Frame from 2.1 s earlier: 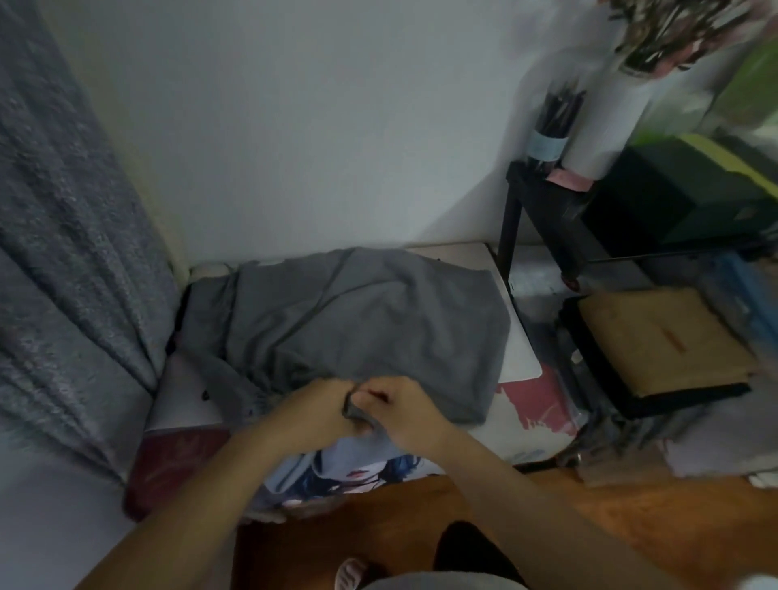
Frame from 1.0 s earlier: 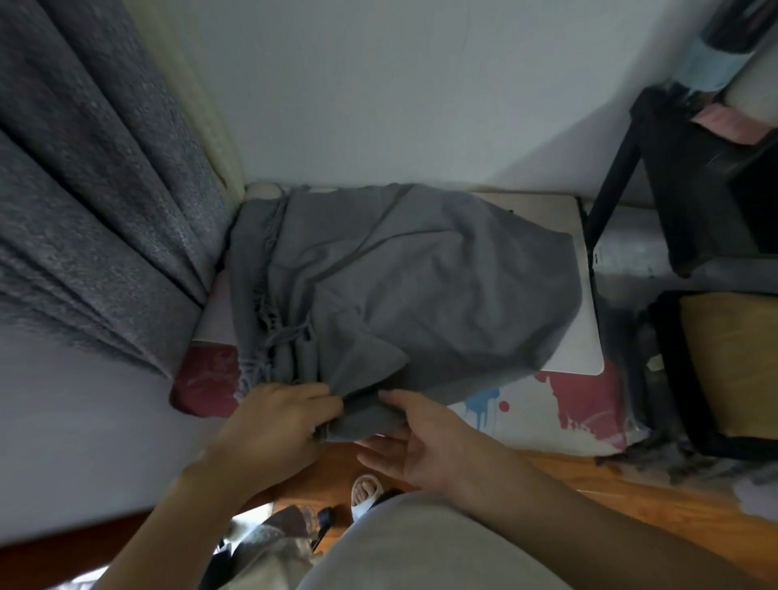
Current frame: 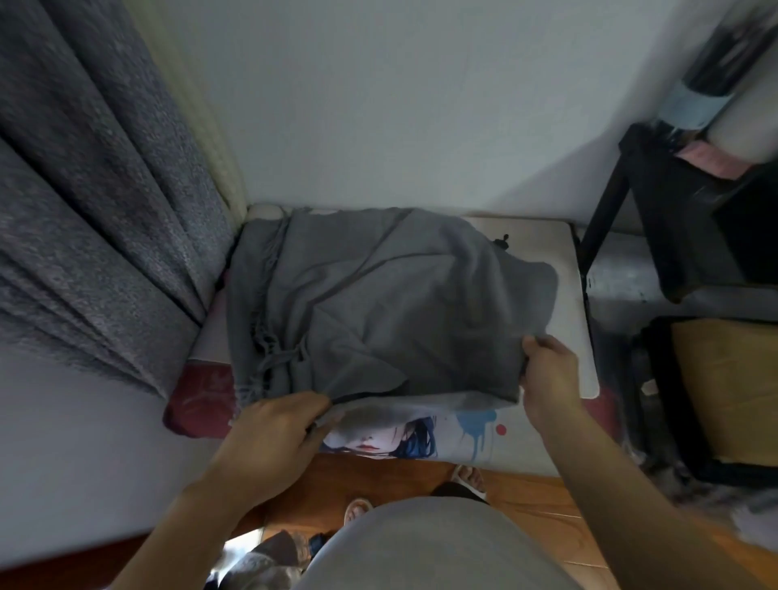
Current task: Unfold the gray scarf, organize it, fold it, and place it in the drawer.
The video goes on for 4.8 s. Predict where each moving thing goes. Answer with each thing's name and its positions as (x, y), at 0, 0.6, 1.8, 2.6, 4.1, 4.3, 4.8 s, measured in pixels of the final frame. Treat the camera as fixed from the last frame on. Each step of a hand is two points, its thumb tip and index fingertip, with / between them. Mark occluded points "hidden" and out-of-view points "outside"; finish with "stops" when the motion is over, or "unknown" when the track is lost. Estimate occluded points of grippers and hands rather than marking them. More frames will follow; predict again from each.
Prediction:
gray fringed scarf: (383, 310) (382, 321) (386, 333) (385, 320) (334, 335) (309, 341) (195, 457)
left hand: (332, 407)/(315, 426) (306, 453)/(314, 447) (299, 453)/(311, 440) (280, 419)/(288, 405) (264, 408)/(289, 392) (262, 403)/(282, 401) (72, 411)/(145, 392)
right hand: (525, 342)/(517, 337) (346, 498)/(329, 416) (514, 419)/(503, 379) (541, 397)/(528, 387) (509, 344)/(503, 342) (500, 312)/(469, 320) (412, 415)/(426, 348)

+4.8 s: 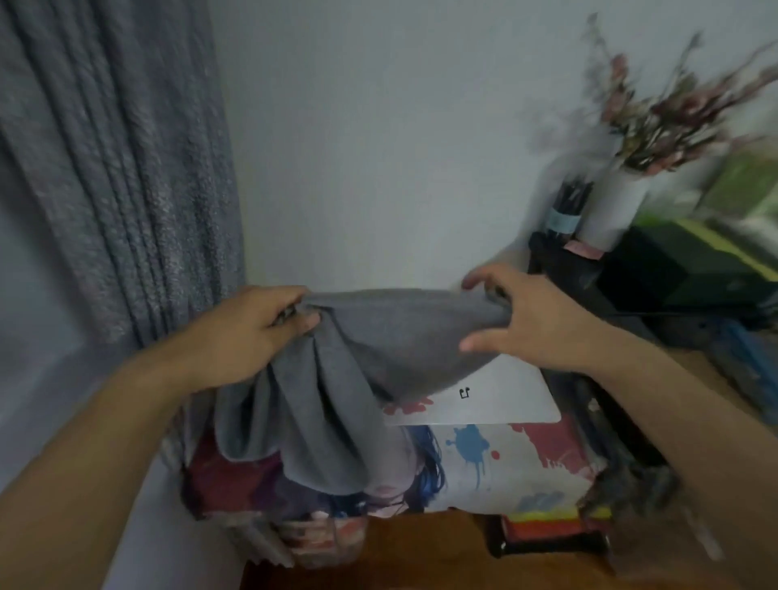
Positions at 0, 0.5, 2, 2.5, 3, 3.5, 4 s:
gray fringed scarf: (346, 371) (486, 409) (592, 536) (537, 480) (507, 426) (411, 226) (406, 319)
left hand: (323, 312)/(322, 330) (341, 39)/(276, 74) (159, 183)/(223, 161) (12, 167)/(22, 158) outside outside (287, 173)/(297, 164)
right hand: (462, 339)/(463, 308) outside outside outside outside (606, 21)/(586, 20) (538, 204)/(524, 197)

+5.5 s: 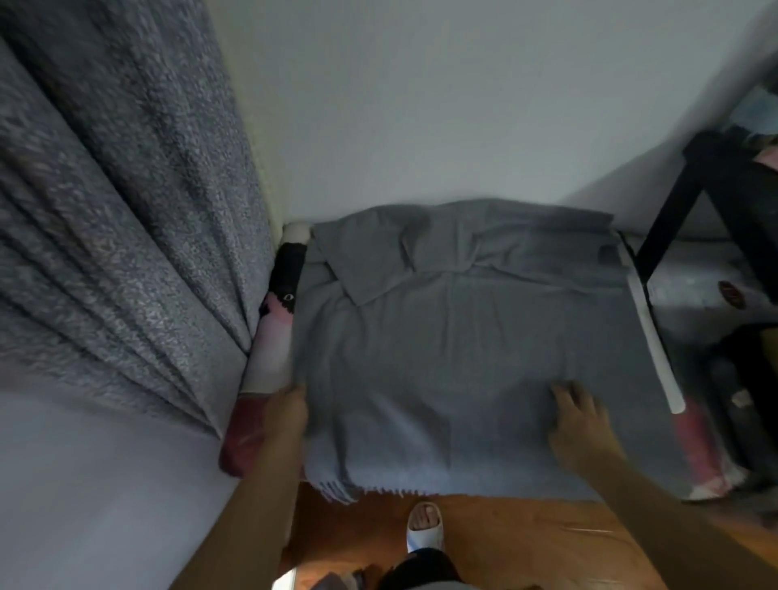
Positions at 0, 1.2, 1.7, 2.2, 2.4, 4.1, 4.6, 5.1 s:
gray fringed scarf: (468, 353) (466, 365) (493, 373) (522, 380) (516, 374) (487, 363) (459, 356) (475, 361)
left hand: (307, 378)/(303, 396) (390, 483)/(365, 456) (494, 571)/(501, 540) (590, 524)/(592, 517) (631, 411)/(627, 410) (444, 535)/(443, 538) (273, 436)/(239, 444) (285, 437)/(291, 437)
right hand: (556, 424)/(560, 383) (651, 470)/(660, 479) (681, 495)/(681, 498) (686, 497)/(676, 495) (681, 495)/(705, 526) (693, 489)/(677, 489) unknown

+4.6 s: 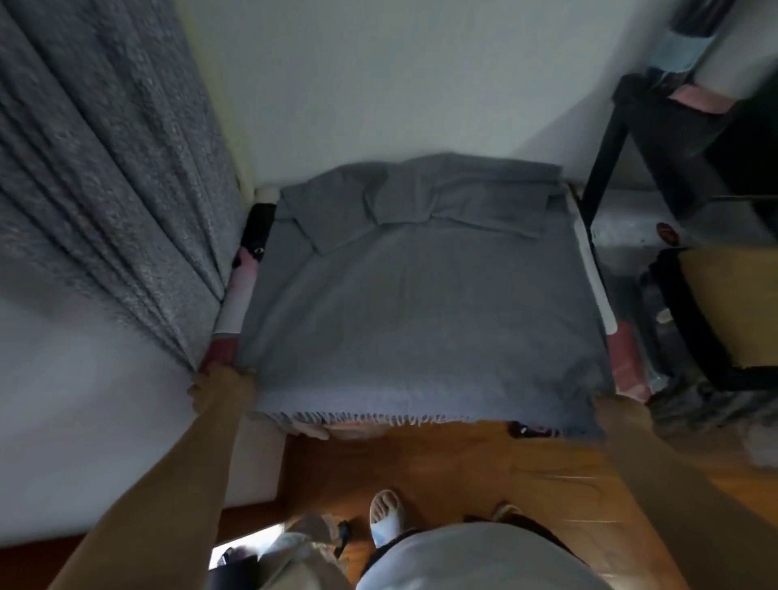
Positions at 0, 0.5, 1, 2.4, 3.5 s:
gray fringed scarf: (419, 298) (425, 291) (416, 287) (403, 287) (415, 275)
left hand: (246, 369)/(215, 378) (255, 366)/(261, 367) (241, 371)/(242, 373) (259, 300)/(250, 298) (401, 323)/(394, 298)

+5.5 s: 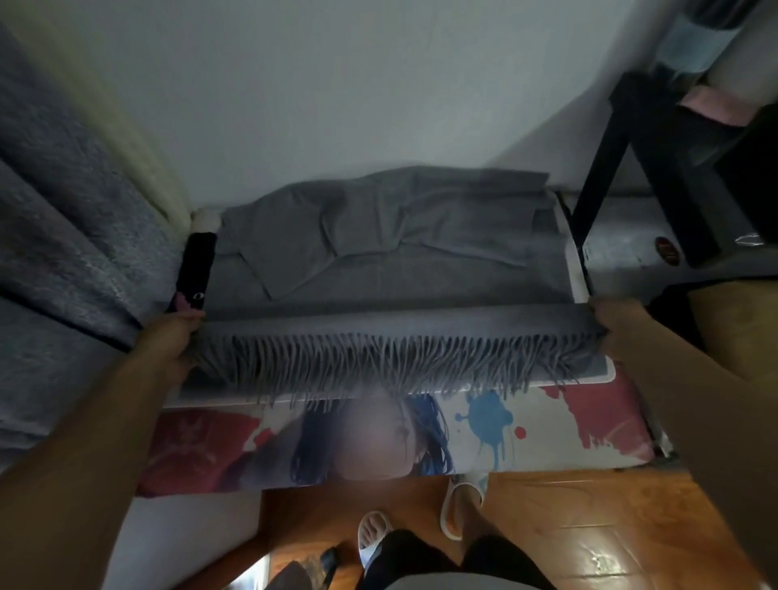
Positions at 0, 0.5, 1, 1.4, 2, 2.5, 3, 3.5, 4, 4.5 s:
gray fringed scarf: (389, 286) (386, 291) (382, 297) (383, 292) (388, 286) (381, 286) (374, 338) (380, 354) (377, 343) (380, 327)

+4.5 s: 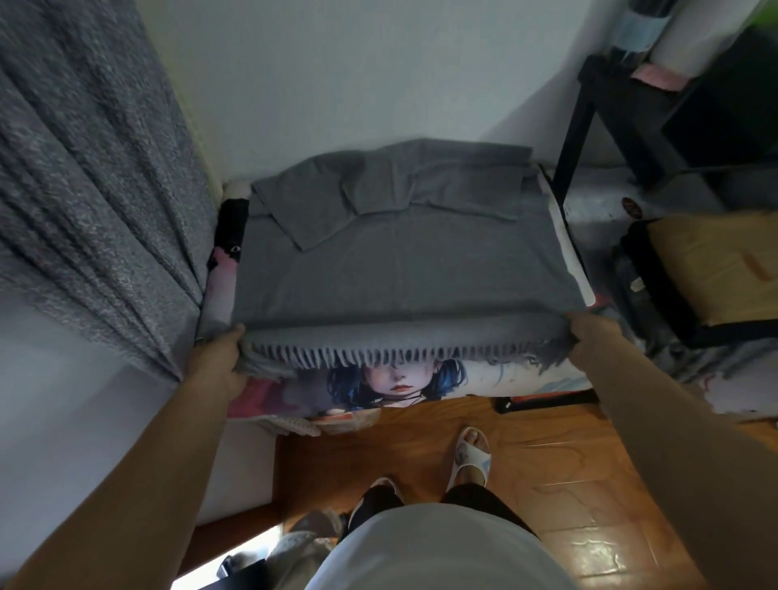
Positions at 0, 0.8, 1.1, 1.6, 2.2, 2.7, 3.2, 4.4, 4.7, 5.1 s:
gray fringed scarf: (401, 262) (402, 247) (406, 245) (402, 258) (398, 250) (390, 251) outside (506, 314) (431, 223) hidden
left hand: (239, 322)/(237, 331) (366, 324)/(380, 307) (330, 332)/(341, 315) (344, 350)/(331, 349) (291, 369)/(295, 343) (269, 342)/(281, 326) unknown
right hand: (559, 310)/(570, 320) (467, 320)/(451, 290) (478, 314)/(465, 298) (473, 352)/(465, 339) (503, 331)/(491, 317) (533, 325)/(526, 300) outside outside outside unknown

